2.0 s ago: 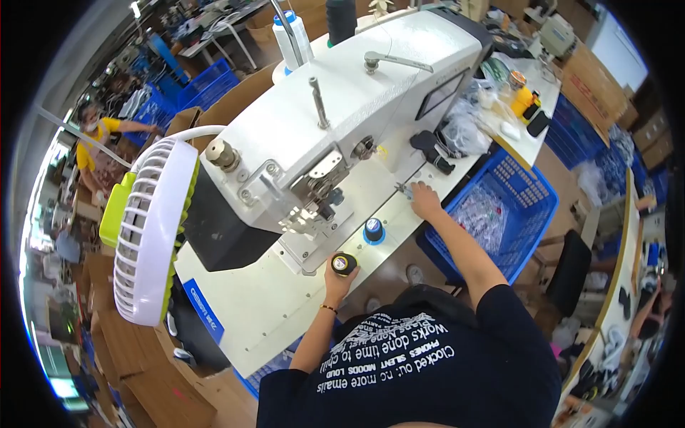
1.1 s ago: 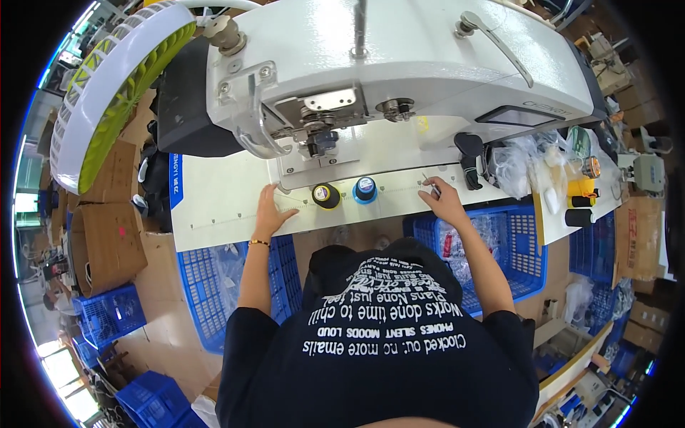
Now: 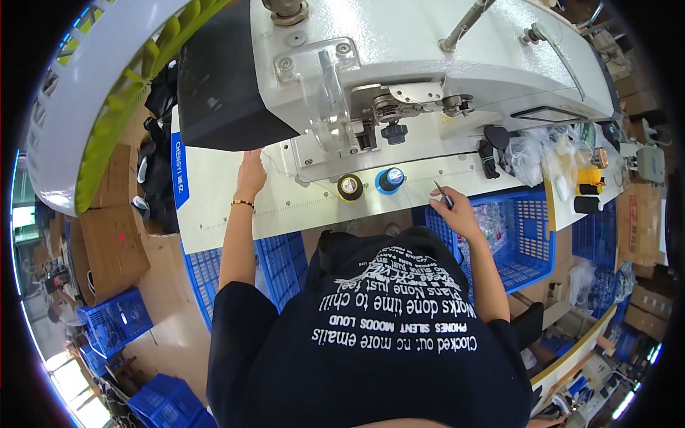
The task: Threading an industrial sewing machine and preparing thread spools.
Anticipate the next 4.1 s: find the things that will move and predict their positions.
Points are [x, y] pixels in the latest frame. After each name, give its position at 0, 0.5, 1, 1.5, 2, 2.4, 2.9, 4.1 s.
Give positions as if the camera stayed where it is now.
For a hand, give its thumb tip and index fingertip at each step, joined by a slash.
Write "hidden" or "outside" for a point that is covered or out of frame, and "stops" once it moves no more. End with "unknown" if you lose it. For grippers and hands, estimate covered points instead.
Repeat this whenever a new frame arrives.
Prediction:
white thread spool with blue core: outside outside outside outside hidden [584, 213] [472, 270] [574, 221]
thread snips: [444, 196] [456, 186] [655, 134] hidden hidden [619, 214] [522, 167] hidden
left hand: [259, 164]/[262, 151] [262, 173]/[257, 160] [386, 201]/[411, 158] [385, 241]/[392, 224] [425, 223]/[434, 189] [543, 283]/[572, 141] [493, 270]/[489, 217] [372, 206]/[355, 183]
right hand: [435, 203]/[437, 197] [444, 190]/[448, 192] unknown

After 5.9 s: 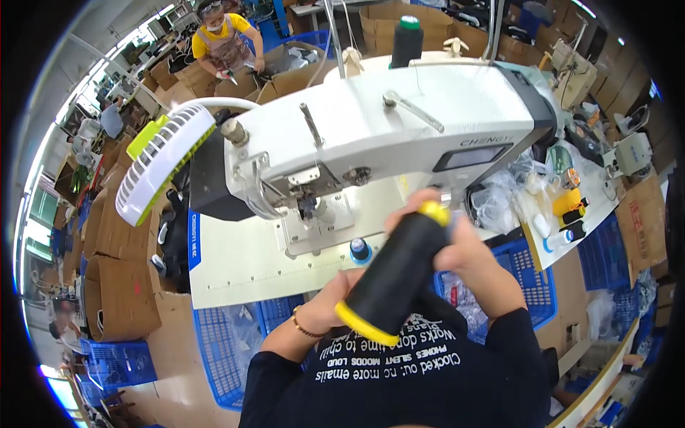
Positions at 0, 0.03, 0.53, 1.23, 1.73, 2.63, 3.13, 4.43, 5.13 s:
black thread spool with yellow core: [396, 273] [413, 265] outside [353, 16] [353, 50] stops
thread snips: hidden hidden hidden hidden outside outside [420, 10] outside outside
left hand: [341, 279]/[402, 275] [341, 271]/[398, 264] [369, 134]/[379, 123] [398, 115]/[398, 101] [383, 119]/[380, 114] [400, 84]/[417, 90] outside outside outside/[415, 1]
right hand: [444, 265]/[412, 204] [463, 258]/[438, 187] outside [342, 8]/outside outside outside [397, 7]/[407, 16] outside outside

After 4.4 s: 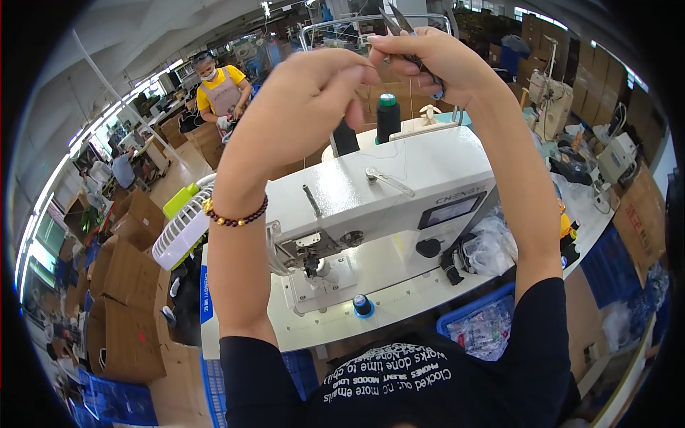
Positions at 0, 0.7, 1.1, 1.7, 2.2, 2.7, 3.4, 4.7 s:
thread snips: [408, 43] [390, 81] [401, 59] [421, 47] [413, 67] [404, 88] [415, 88] [408, 84]
left hand: [362, 71]/[375, 80] [370, 106]/[373, 106] [331, 81]/[307, 37] [378, 57]/[394, 59] [352, 61]/[349, 68] [365, 71]/[360, 78] [357, 69]/[355, 76] [351, 85]/[347, 92]
right hand: [377, 43]/[375, 64] [362, 41]/[339, 66] [364, 55]/[356, 76] [383, 34]/[391, 59] [376, 63]/[393, 83] [384, 110]/[422, 100] [405, 107]/[435, 98] [372, 111]/[386, 106]

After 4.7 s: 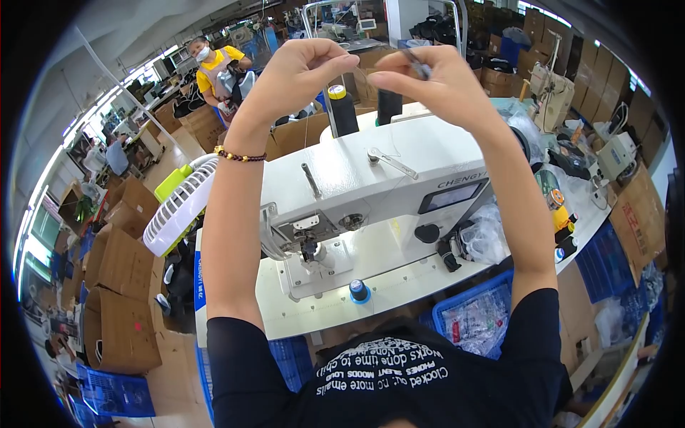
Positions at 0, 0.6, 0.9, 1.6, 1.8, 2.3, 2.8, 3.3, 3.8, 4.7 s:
thread snips: [416, 64] outside [387, 30] [398, 9] [401, 20] [400, 20] [415, 47] [444, 91] [439, 114] [409, 75]
left hand: [356, 63]/[350, 71] outside/[338, 3] [357, 13]/[358, 20] [362, 22]/[365, 20] [360, 24]/[361, 27] [358, 14]/[358, 22] [345, 28]/[341, 29] [425, 130]/[413, 132] [404, 150]/[400, 151] [338, 316]/[339, 288]
right hand: [378, 90]/[392, 86] outside/[404, 0] [359, 32]/[368, 38] [372, 13]/[377, 24] [371, 26]/[376, 35] [374, 24]/[379, 21] [392, 52]/[398, 53] [515, 59]/[399, 57] [512, 109]/[401, 69] [399, 92]/[406, 73]

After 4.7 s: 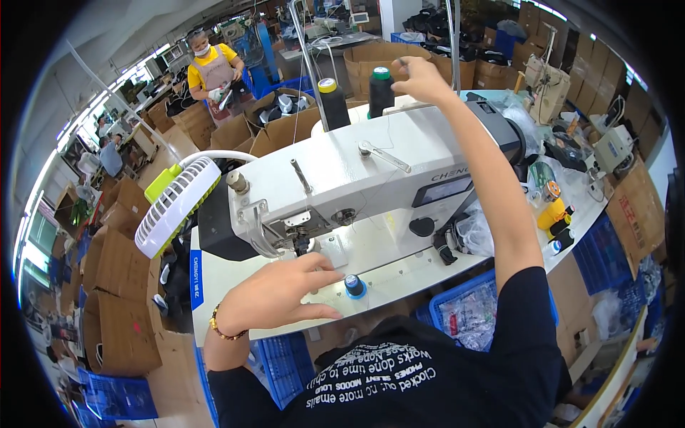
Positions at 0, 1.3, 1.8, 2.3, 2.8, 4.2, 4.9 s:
black thread spool with green core: [381, 92] [475, 278] [465, 275] [506, 277] [561, 265] [558, 241] [558, 241]
thread snips: [402, 67] [482, 147] [472, 168] hidden hidden [486, 281] [486, 285]
left hand: [333, 312]/[334, 284] [465, 315]/[480, 267] [459, 315]/[468, 274] [447, 288]/[452, 283] [391, 318]/[391, 313] [361, 305]/[335, 298] [374, 302]/[372, 278]
right hand: [392, 85]/[399, 65] [486, 124]/[472, 160] [464, 155]/[462, 178] [515, 276]/[521, 262] [556, 265]/[568, 261] [475, 276]/[475, 281] [364, 305]/[357, 282]

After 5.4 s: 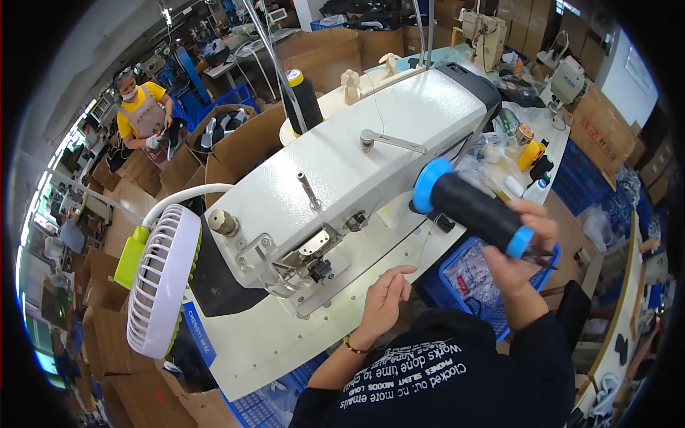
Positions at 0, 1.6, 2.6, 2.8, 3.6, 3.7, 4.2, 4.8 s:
black thread spool with blue core: [474, 210] [469, 31] [370, 68] stops
thread snips: [538, 257] [507, 37] [360, 6] [362, 10] [430, 9] [430, 12] [428, 26] outside
left hand: [402, 278]/[413, 268] [477, 160]/[482, 153] [410, 105]/[402, 108] [412, 105]/[405, 108] [391, 30]/[391, 33] [378, 1]/[379, 4] [403, 20]/[402, 28] outside
right hand: [480, 251]/[528, 216] [477, 30]/[479, 8] outside outside [408, 13]/[399, 21] [406, 8]/[395, 15] [399, 0]/[392, 13] outside

